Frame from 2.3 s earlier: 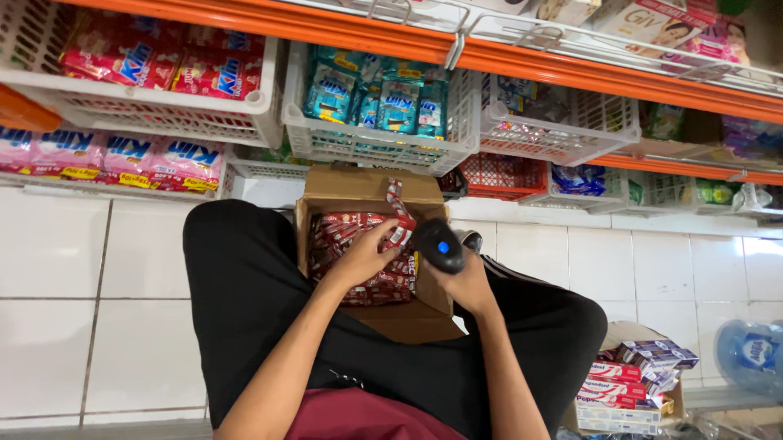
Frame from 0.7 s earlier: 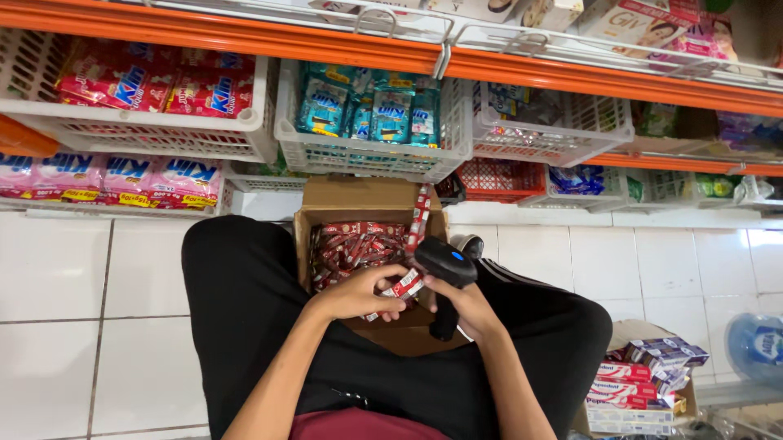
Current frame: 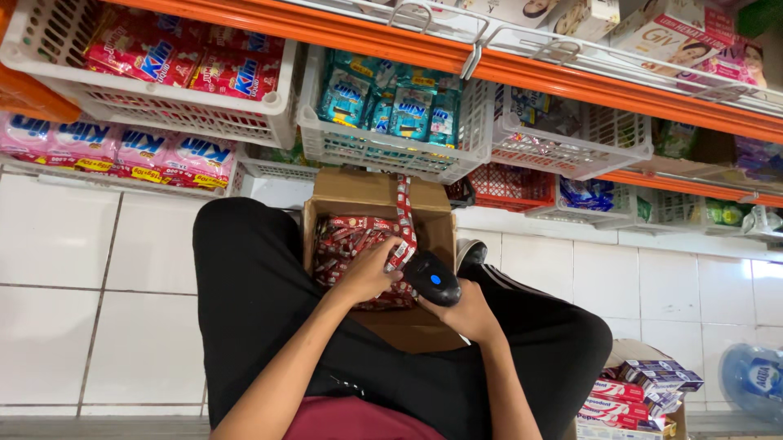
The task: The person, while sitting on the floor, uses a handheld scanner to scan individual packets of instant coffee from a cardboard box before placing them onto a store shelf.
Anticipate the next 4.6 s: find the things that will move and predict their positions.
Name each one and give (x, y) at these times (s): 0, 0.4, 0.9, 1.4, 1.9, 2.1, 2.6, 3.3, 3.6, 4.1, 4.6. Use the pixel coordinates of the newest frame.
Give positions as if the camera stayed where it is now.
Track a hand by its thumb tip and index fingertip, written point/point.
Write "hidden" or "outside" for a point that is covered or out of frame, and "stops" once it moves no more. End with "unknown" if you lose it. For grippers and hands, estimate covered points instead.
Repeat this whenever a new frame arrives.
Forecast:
black handheld barcode scanner: (432, 279) (446, 279) (483, 256) (484, 256) (488, 253) (464, 246) (431, 277) (440, 259) (457, 254) (468, 253) (477, 253)
red Nescafe sachet strip: (401, 247) (402, 293) (423, 271) (436, 257) (434, 265) (423, 258) (405, 252) (400, 251) (410, 255) (414, 258) (424, 263)
left hand: (402, 275)/(401, 241) (395, 299)/(409, 274) (432, 266)/(436, 251) (414, 279)/(429, 236) (419, 294)/(420, 276) (424, 287)/(423, 267) (404, 264)/(409, 241) (398, 241)/(386, 261) (408, 269)/(409, 255) (407, 283)/(408, 259) (412, 288)/(413, 274)
right hand: (421, 300)/(430, 293) (430, 304)/(425, 285) (458, 262)/(458, 257) (449, 259)/(465, 256) (463, 254)/(474, 255) (445, 250)/(448, 249) (423, 301)/(434, 289) (423, 272)/(414, 255) (446, 259)/(425, 245) (459, 263)/(443, 246) (466, 255)/(450, 240)

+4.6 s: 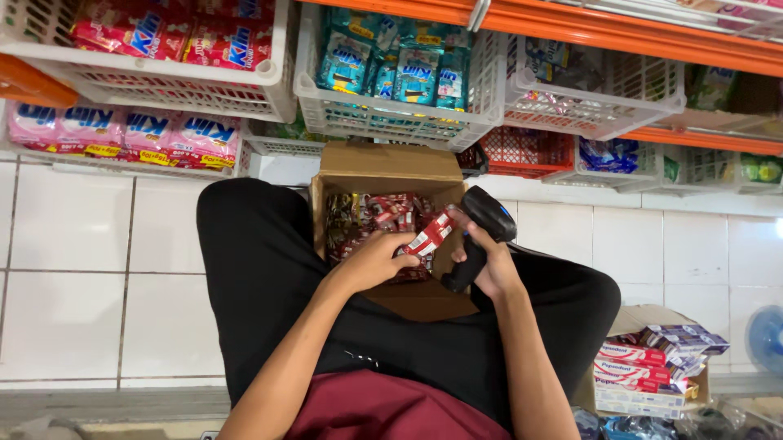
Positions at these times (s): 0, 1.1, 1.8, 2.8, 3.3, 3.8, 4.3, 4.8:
black handheld barcode scanner: (485, 222) (428, 253) (428, 248) (457, 226) (433, 248) (432, 243) (424, 264) (416, 265)
red Nescafe sachet strip: (429, 236) (404, 227) (397, 215) (405, 218) (407, 217) (406, 218) (399, 219) (397, 225)
left hand: (417, 262)/(418, 247) (401, 249)/(401, 216) (398, 215)/(400, 208) (412, 246)/(401, 211) (403, 248)/(402, 211) (402, 245)/(403, 208) (395, 220)/(393, 199) (392, 206)/(407, 213)
right hand: (472, 226)/(456, 210) (424, 277)/(433, 262) (415, 281)/(416, 271) (443, 242)/(445, 238) (428, 269)/(435, 259) (426, 266)/(434, 256) (426, 288)/(429, 272) (428, 279)/(425, 257)

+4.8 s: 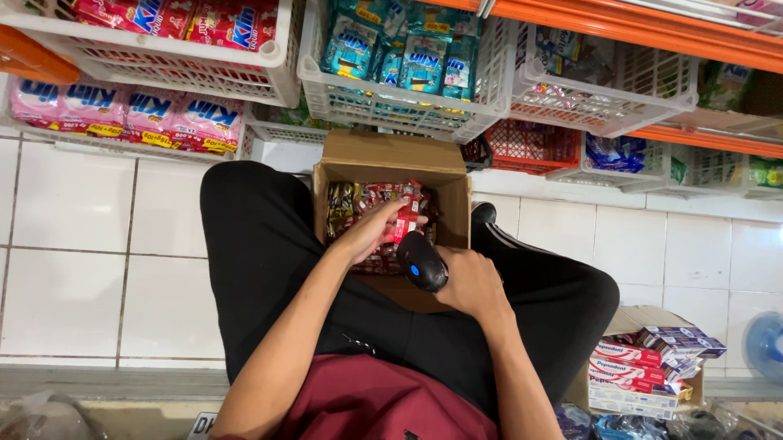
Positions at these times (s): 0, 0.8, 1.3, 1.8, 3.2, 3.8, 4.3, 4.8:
black handheld barcode scanner: (422, 262) (421, 254) (469, 220) (433, 244) (481, 218) (491, 215) (473, 203) (442, 235)
red Nescafe sachet strip: (405, 220) (417, 210) (427, 230) (409, 217) (427, 220) (437, 215) (420, 230) (408, 221)
left hand: (402, 200)/(415, 208) (404, 200)/(422, 205) (425, 247)/(427, 221) (400, 228)/(412, 203) (419, 234)/(422, 209) (432, 249)/(433, 226) (415, 246)/(422, 228) (395, 232)/(404, 206)
right hand: (433, 276)/(431, 253) (411, 285)/(417, 249) (451, 232)/(451, 212) (423, 268)/(435, 262) (464, 220)/(456, 217) (472, 221)/(467, 211) (448, 219)/(448, 202) (436, 257)/(444, 251)

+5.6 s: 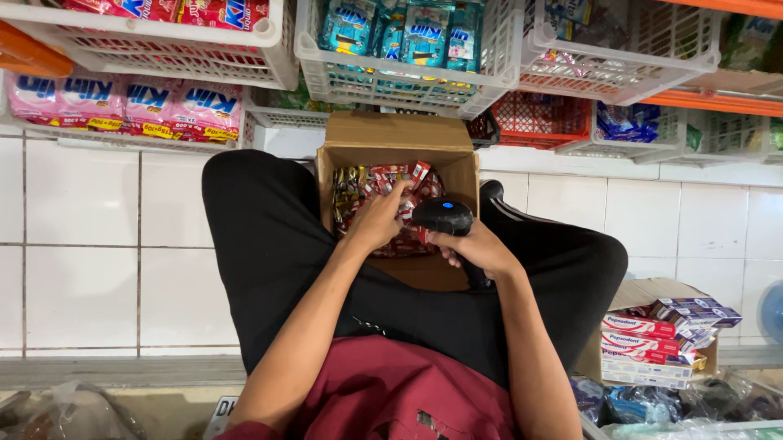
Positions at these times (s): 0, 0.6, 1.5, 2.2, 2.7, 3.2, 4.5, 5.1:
black handheld barcode scanner: hidden (469, 223) (464, 237) (418, 241) (418, 249) stops
red Nescafe sachet strip: (409, 208) (412, 215) (405, 201) (384, 195) (395, 183) (371, 178) (443, 165) (346, 115)
left hand: (395, 220)/(410, 182) (408, 192)/(407, 164) (404, 217)/(402, 193) (391, 195)/(378, 170) (386, 189)/(396, 182) (378, 162)/(371, 147) (445, 210)/(449, 180) (380, 127)/(379, 112)
right hand: (428, 238)/(433, 242) (417, 226)/(427, 212) (434, 243)/(441, 240) (416, 265)/(419, 247) (404, 238)/(414, 208) (387, 250)/(381, 235) (469, 146)/(479, 128) (401, 246)/(406, 222)

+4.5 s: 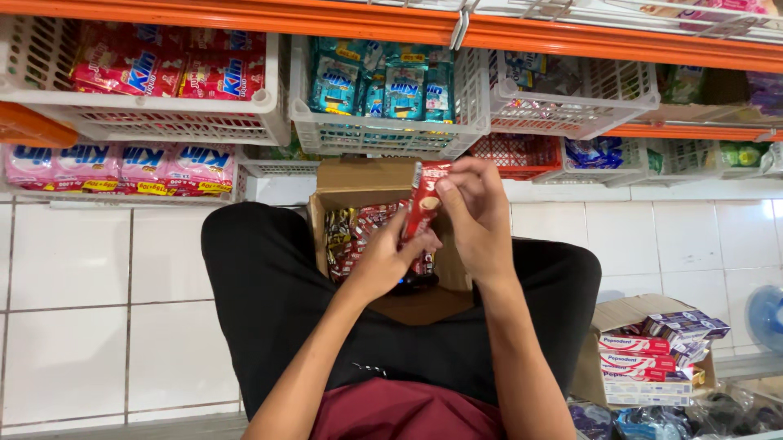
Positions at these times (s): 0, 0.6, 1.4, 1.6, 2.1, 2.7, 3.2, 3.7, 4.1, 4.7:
red Nescafe sachet strip: (423, 202) (331, 161) (361, 210) (394, 198) (413, 201) (345, 179) (268, 190) (407, 231) (435, 202) (504, 225)
left hand: (428, 242)/(430, 215) (364, 173)/(361, 160) (344, 190)/(331, 175) (395, 204)/(386, 186) (436, 242)/(420, 198) (367, 183)/(373, 165) (263, 169)/(254, 153) (386, 212)/(420, 218) (418, 252)/(408, 219) (468, 283)/(452, 240)
right hand: (444, 185)/(452, 168) (390, 279)/(394, 255) (451, 240)/(453, 193) (435, 250)/(434, 185) (427, 188)/(447, 163) (385, 289)/(391, 247) (453, 268)/(454, 249) (413, 212)/(419, 180) (402, 209)/(428, 175) (537, 220)/(533, 197)

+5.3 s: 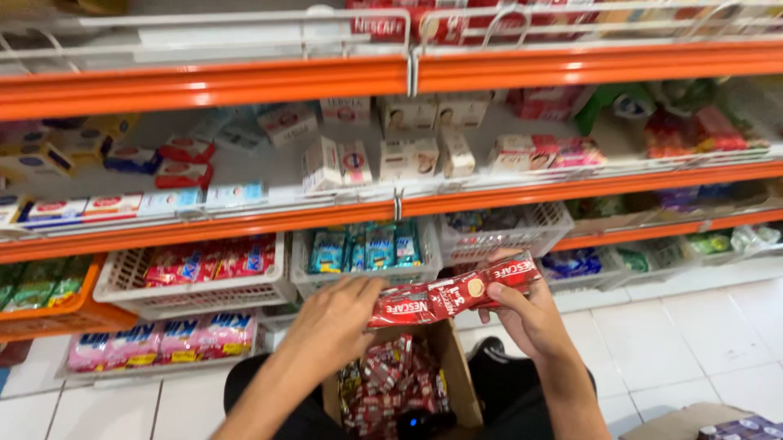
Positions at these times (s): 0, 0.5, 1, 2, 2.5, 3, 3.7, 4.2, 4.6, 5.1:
black handheld barcode scanner: (421, 422) (421, 422) (421, 422) (421, 422) (421, 422) outside (420, 436) (442, 433) (447, 412) (440, 376)
red Nescafe sachet strip: (448, 295) (473, 61) outside hidden hidden hidden hidden hidden hidden hidden
red Nescafe sachet strip: hidden hidden hidden hidden hidden hidden hidden (416, 418) (408, 414) (393, 416)
left hand: (369, 328)/(383, 284) (353, 64)/(390, 25) (404, 4)/outside (439, 262)/(445, 259) (404, 393)/(407, 358) outside (424, 436)/(425, 427) (433, 426)/(424, 418) (421, 421)/(414, 412) (391, 398)/(403, 402)
right hand: (495, 286)/(493, 261) (533, 81)/(545, 56) outside (475, 251)/(468, 241) (438, 355)/(435, 349) (427, 396)/(424, 390) outside/(433, 432) outside (459, 430)/(466, 433) (443, 397)/(447, 387)

